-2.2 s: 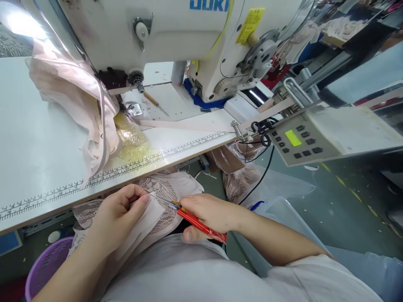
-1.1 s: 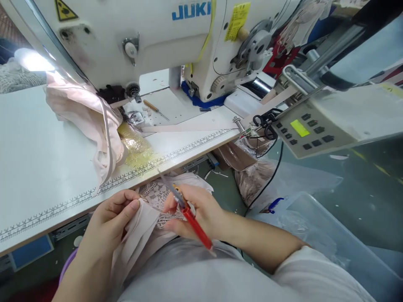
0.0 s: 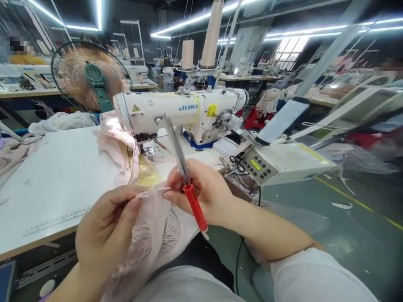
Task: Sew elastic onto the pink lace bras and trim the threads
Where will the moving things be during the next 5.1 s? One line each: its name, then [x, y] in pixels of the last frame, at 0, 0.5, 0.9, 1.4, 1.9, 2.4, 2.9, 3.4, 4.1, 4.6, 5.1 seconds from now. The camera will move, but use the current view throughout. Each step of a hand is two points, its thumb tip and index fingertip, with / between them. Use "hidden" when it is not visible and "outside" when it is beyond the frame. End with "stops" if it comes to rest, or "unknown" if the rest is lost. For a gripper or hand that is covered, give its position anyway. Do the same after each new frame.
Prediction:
red and orange handled scissors: [188, 185] [196, 202] [191, 200] [189, 205] [190, 201] [189, 202] [189, 200] [189, 202] [169, 202] [138, 205] [138, 205]
pink lace bra: [150, 235] [165, 226] [168, 215] [167, 211] [166, 209] [165, 219] [164, 227] [165, 229] [140, 236] [128, 230] [126, 223]
left hand: [136, 198]/[140, 194] [157, 219]/[163, 216] [160, 210]/[165, 208] [163, 201]/[164, 205] [162, 207]/[166, 206] [160, 210]/[160, 211] [166, 207]/[165, 214] [169, 204]/[171, 212] [132, 215]/[135, 212] [116, 201]/[117, 200] [108, 218]/[120, 209]
right hand: [165, 196]/[180, 190] [177, 214]/[190, 207] [183, 206]/[189, 204] [178, 212]/[184, 202] [174, 206]/[184, 204] [172, 213]/[187, 207] [174, 217]/[186, 209] [177, 214]/[195, 209] [168, 204]/[169, 203] [145, 194]/[146, 202] [149, 191]/[147, 200]

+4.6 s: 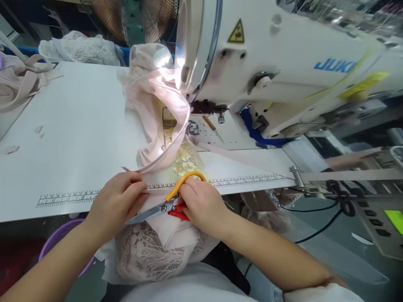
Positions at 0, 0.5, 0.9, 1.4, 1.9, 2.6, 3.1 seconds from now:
red and orange handled scissors: [173, 204] [173, 205] [178, 205] [186, 225] stops
pink lace bra: [161, 243] [158, 230] [162, 230] [161, 223] stops
left hand: [144, 191]/[145, 189] [132, 210]/[147, 202] [139, 214]/[150, 201] [134, 214]/[150, 200] [137, 215]/[149, 200] [137, 215]/[150, 198] [139, 212]/[150, 196]
right hand: [184, 192]/[182, 202] [190, 190]/[185, 201] [188, 189]/[186, 199] [188, 205]/[183, 206] stops

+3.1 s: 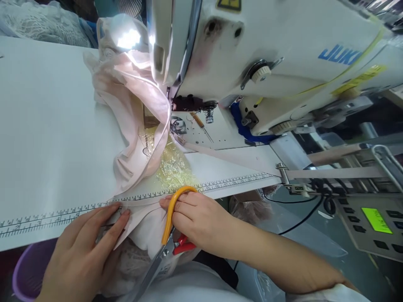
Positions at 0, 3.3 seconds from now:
red and orange handled scissors: [169, 243] [339, 263]
pink lace bra: [142, 245] [177, 299]
left hand: [117, 231]/[129, 213] outside
right hand: [172, 219]/[168, 218] [318, 261]/[331, 265]

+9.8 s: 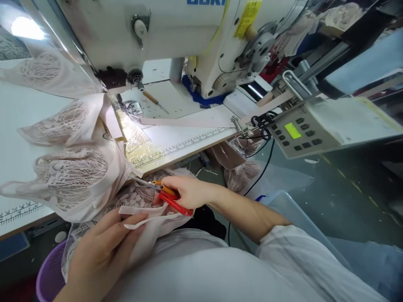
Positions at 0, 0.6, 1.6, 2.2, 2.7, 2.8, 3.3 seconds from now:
red and orange handled scissors: [164, 191] [181, 199] [181, 202] [182, 195] [195, 209] stops
pink lace bra: [145, 235] [133, 232] [158, 222] [153, 228] [154, 219] stops
left hand: [138, 228]/[148, 218] [123, 215]/[120, 209] [162, 206]/[163, 216] [159, 204]/[157, 211] [159, 200]/[160, 212] [158, 199]/[159, 211] [159, 200]/[155, 212]
right hand: [165, 215]/[166, 201] [162, 211]/[173, 204] [163, 224]/[176, 207] [166, 227]/[175, 207] [199, 251]/[207, 214] stops

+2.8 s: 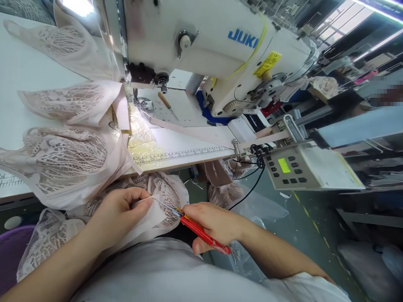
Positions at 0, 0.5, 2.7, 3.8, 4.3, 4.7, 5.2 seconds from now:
red and orange handled scissors: [184, 217] [183, 218] [263, 173] [158, 239] [191, 251] [198, 210] [166, 188]
pink lace bra: [148, 220] [147, 220] [145, 216] [99, 201] stops
pink lace bra: [71, 144] [71, 144] [71, 144] outside [73, 286] [87, 258] [109, 240]
pink lace bra: [66, 44] [66, 44] [66, 44] [20, 133] [23, 153] stops
left hand: [154, 200]/[150, 212] [155, 201]/[147, 213] [110, 240]/[121, 214] unknown
right hand: [182, 264]/[197, 225] [181, 264]/[197, 226] [243, 173]/[249, 174] [123, 291]/[144, 264] [161, 261]/[167, 262] [157, 231]/[176, 226] [167, 217]/[184, 192]

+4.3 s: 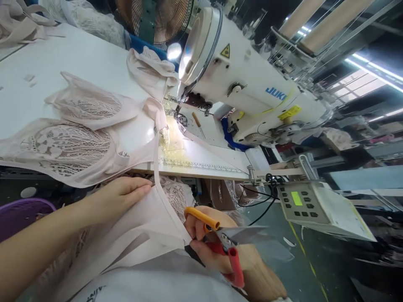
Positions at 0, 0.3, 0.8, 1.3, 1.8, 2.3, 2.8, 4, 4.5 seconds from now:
red and orange handled scissors: [222, 239] [233, 207] [198, 188] [187, 180] [197, 177] [186, 189] [190, 191] [224, 203] [221, 197]
pink lace bra: [120, 243] [140, 222] [147, 216] [141, 220] [167, 210] hidden hidden [179, 213] [180, 212]
right hand: [192, 244]/[202, 242] [197, 215]/[212, 215] [202, 208]/[209, 196] [190, 207]/[203, 184] [181, 192]/[190, 186] [185, 201]/[189, 194] [185, 206]/[190, 197] [210, 204]/[207, 207] [207, 200]/[204, 203]

